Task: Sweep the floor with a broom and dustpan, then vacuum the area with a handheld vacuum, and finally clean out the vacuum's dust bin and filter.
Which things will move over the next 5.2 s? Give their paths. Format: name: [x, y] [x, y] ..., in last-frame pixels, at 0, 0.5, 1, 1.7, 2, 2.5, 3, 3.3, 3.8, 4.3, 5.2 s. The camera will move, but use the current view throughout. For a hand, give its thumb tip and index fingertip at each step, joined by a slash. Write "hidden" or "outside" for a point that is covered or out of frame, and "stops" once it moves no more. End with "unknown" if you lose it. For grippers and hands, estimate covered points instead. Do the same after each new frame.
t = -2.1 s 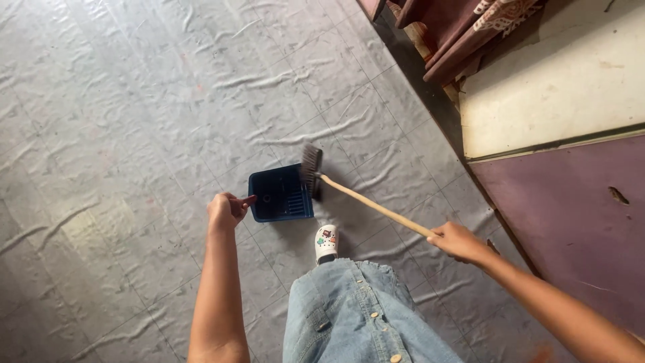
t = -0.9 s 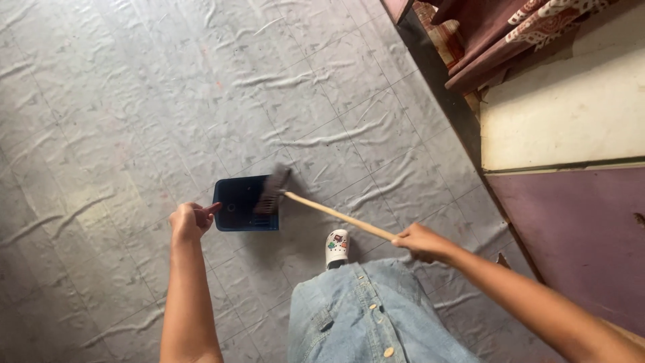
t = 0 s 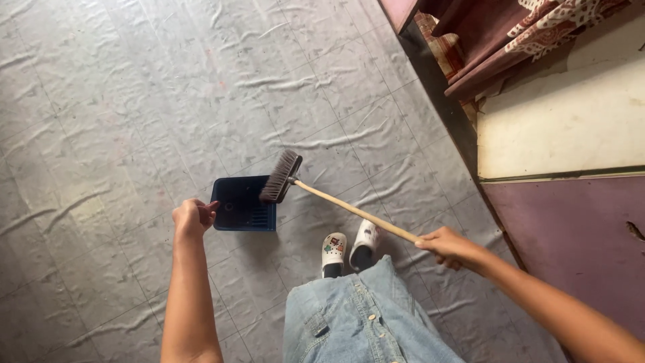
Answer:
wooden-handled broom: [341, 204] [482, 149] [370, 142] [496, 98] [501, 107] [392, 130] [489, 49] [396, 117] [490, 88] [342, 134] outside
blue dustpan with red handle: [241, 205] [256, 181] [267, 160] [276, 159] [290, 150] [299, 141] [297, 136] [296, 135] [293, 138] [264, 149] [16, 186]
left hand: [203, 205]/[207, 205] [200, 187]/[206, 189] [225, 166]/[227, 166] [243, 166]/[246, 166] [259, 159]/[259, 161] [266, 151]/[268, 151] [267, 151]/[268, 153] [265, 148]/[267, 151] [263, 148]/[265, 151] [228, 169]/[232, 171] outside/[0, 243]
right hand: [420, 244]/[420, 242] [567, 187]/[573, 186] [442, 161]/[442, 164] [577, 130]/[579, 131] [553, 130]/[559, 129] [474, 152]/[471, 153] [539, 70]/[546, 70] [478, 127]/[480, 126] [570, 119]/[574, 117] [434, 138]/[435, 140] outside

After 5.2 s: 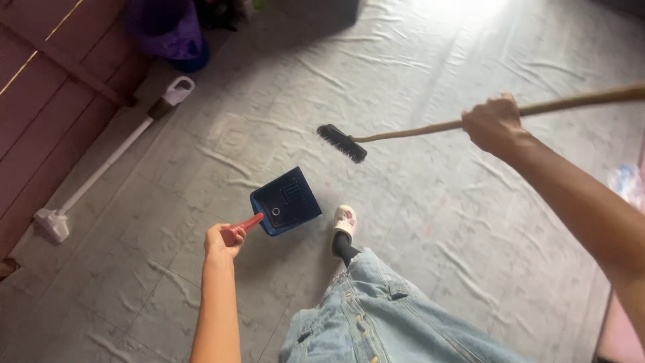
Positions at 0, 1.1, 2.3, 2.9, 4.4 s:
wooden-handled broom: [428, 129] outside outside outside outside
blue dustpan with red handle: [281, 205] [233, 16] outside outside outside
left hand: [227, 227]/[236, 228] [193, 27]/[199, 35] outside outside outside
right hand: [471, 128]/[474, 130] outside outside outside outside

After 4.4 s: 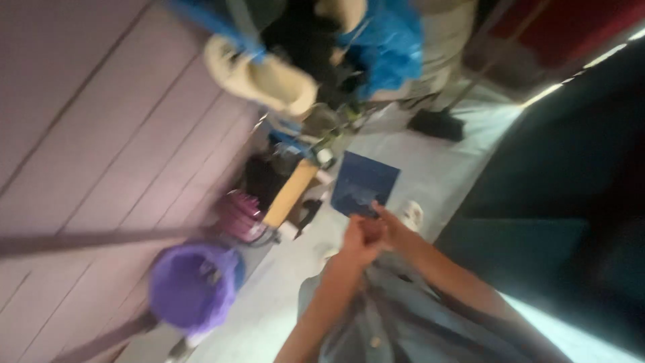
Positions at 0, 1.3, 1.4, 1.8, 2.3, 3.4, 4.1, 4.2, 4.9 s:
blue dustpan with red handle: [364, 192] [258, 212] [243, 218] [201, 227] [180, 231] [197, 235] [374, 188] [378, 182] [394, 175]
left hand: [378, 226]/[375, 221] outside outside outside outside outside [404, 269]/[403, 239] [415, 255]/[419, 228] [453, 114]/[450, 86]
right hand: [374, 204]/[357, 223] outside outside outside outside outside [428, 296]/[420, 279] [436, 266]/[418, 263] [458, 102]/[444, 106]

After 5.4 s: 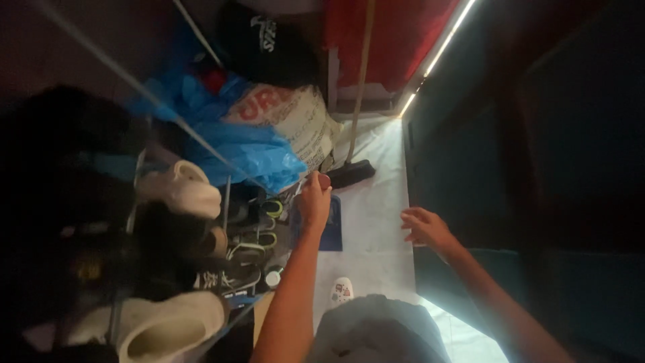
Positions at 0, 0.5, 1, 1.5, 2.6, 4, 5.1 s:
left hand: [330, 187]/[318, 173] [321, 173]/[307, 144] [365, 251]/[360, 226] outside outside outside outside
right hand: [404, 215]/[404, 213] [415, 235]/[412, 231] [473, 292]/[492, 272] [562, 310]/[608, 292] outside outside outside

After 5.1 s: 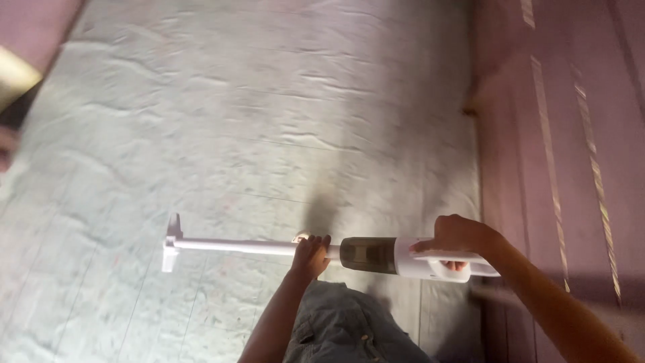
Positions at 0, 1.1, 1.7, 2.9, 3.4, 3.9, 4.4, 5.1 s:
white stick vacuum: [328, 252] [232, 71] [191, 29] [174, 25] [101, 28] [98, 22] [186, 9] [208, 1]
left hand: [327, 258]/[325, 244] [229, 74]/[228, 65] [182, 33]/[184, 40] [195, 26]/[182, 29] [124, 30]/[111, 34] [130, 24]/[122, 30] outside outside
right hand: [414, 253]/[447, 262] [269, 9]/[294, 17] outside outside [115, 0]/[131, 3] outside outside outside

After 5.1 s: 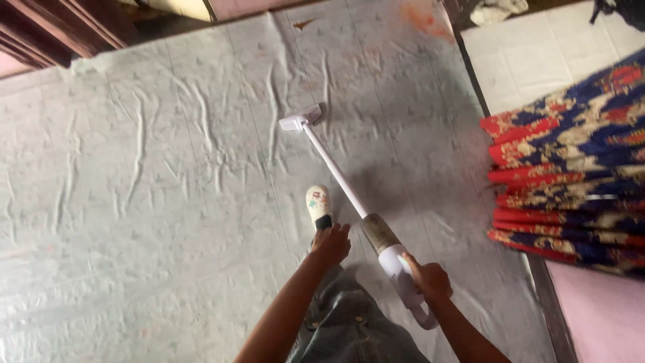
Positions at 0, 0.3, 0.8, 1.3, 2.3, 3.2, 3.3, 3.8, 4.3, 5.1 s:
white stick vacuum: [363, 214] [334, 130] [315, 50] [372, 102] [436, 95] [431, 99] [431, 99] [443, 32] [454, 99] [455, 238]
left hand: [348, 241]/[345, 228] [326, 187]/[321, 173] [300, 137]/[295, 128] [350, 150]/[346, 139] [400, 145]/[397, 133] [405, 109]/[401, 103] [407, 108]/[404, 103] [387, 106]/[385, 98] [411, 150]/[412, 140] [446, 244]/[447, 231]
right hand: [404, 254]/[415, 284] [368, 166]/[374, 191] [346, 78]/[352, 100] [410, 132]/[420, 154] [458, 136]/[458, 160] [451, 145]/[448, 171] [450, 142]/[446, 168] [462, 64]/[458, 81] [475, 140]/[472, 165] [481, 303]/[477, 338]

